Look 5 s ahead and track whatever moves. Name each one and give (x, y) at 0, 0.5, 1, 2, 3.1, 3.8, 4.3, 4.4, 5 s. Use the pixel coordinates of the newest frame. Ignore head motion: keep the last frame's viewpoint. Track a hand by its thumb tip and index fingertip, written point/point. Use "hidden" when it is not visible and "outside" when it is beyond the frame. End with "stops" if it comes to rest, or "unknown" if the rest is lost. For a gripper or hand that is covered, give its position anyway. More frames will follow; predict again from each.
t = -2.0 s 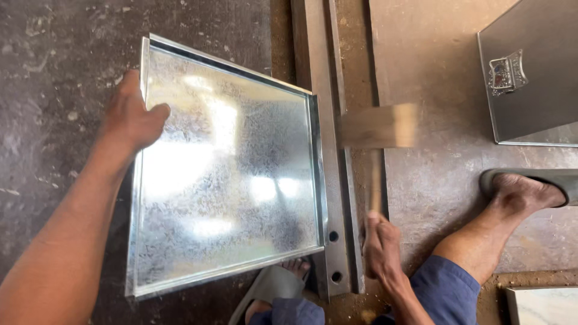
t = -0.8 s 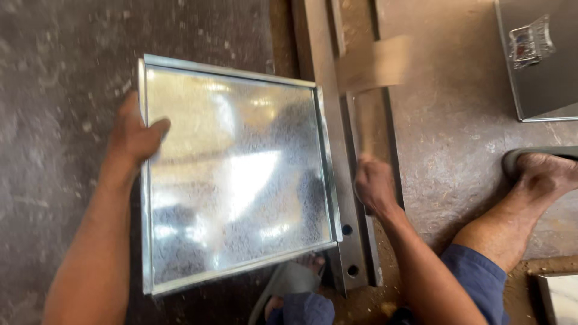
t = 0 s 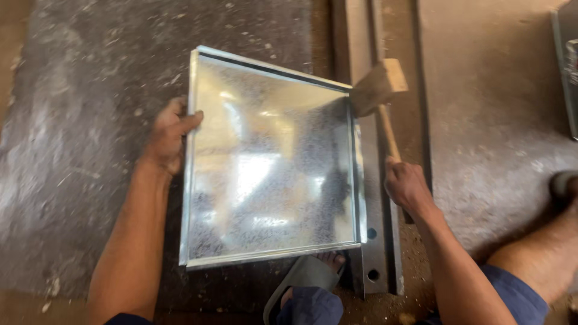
square galvanized metal tray: (275, 162) (266, 163) (262, 154) (258, 150) (266, 155) (269, 162) stops
wooden mallet: (379, 94) (423, 96) (413, 169) (379, 236) (399, 179) (391, 123) (402, 98) (389, 99) (388, 86)
left hand: (205, 121)/(201, 105) (211, 190)/(205, 170) (210, 188)/(202, 167) (210, 186)/(203, 168) (211, 185)/(203, 164) (210, 183)/(204, 158) stops
right hand: (390, 159)/(391, 174) (410, 193)/(401, 214) (402, 247)/(400, 271) (397, 319)/outside (396, 256)/(392, 279) (395, 203)/(387, 226) (390, 178)/(386, 202) (390, 174)/(385, 198) (387, 156)/(384, 184)

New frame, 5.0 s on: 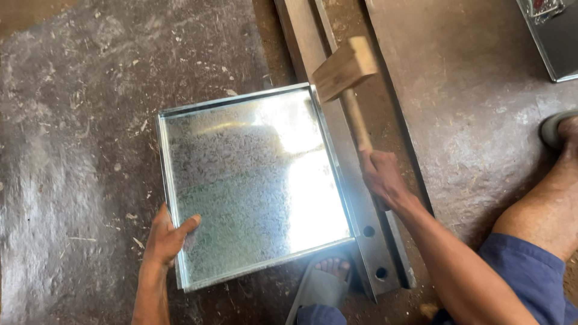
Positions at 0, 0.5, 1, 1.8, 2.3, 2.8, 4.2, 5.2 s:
square galvanized metal tray: (256, 185) (262, 182) (270, 176) (265, 175) (265, 176) (266, 180) (273, 197) (273, 197)
wooden mallet: (345, 79) (365, 126) (371, 143) (427, 214) (528, 254) (451, 220) (397, 116) (365, 100)
left hand: (198, 219)/(186, 196) (209, 214)/(190, 203) (292, 191)/(287, 181) (340, 169)/(340, 164) (340, 169)/(340, 165) (340, 170)/(340, 167) (345, 173)/(326, 148) (348, 173)/(328, 148)
right hand: (363, 149)/(368, 177) (355, 200)/(366, 211) (350, 215)/(368, 228) (415, 298)/(413, 307) (435, 309)/outside (436, 300)/(423, 317) (404, 196)/(397, 215) (388, 156)/(386, 171)

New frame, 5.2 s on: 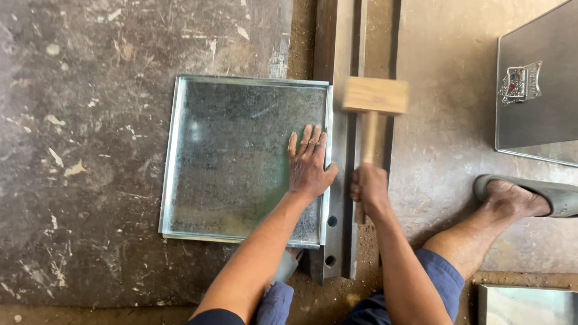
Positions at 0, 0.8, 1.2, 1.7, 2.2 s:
wooden mallet: (374, 105) (484, 123) (414, 160) (420, 205) (365, 224)
left hand: (330, 164)/(322, 134) (313, 152)/(309, 129) (308, 150)/(306, 127) stops
right hand: (371, 162)/(364, 175) (392, 194)/(371, 205) (364, 220)/(353, 235) (374, 268)/(359, 276) (361, 292)/(349, 310)

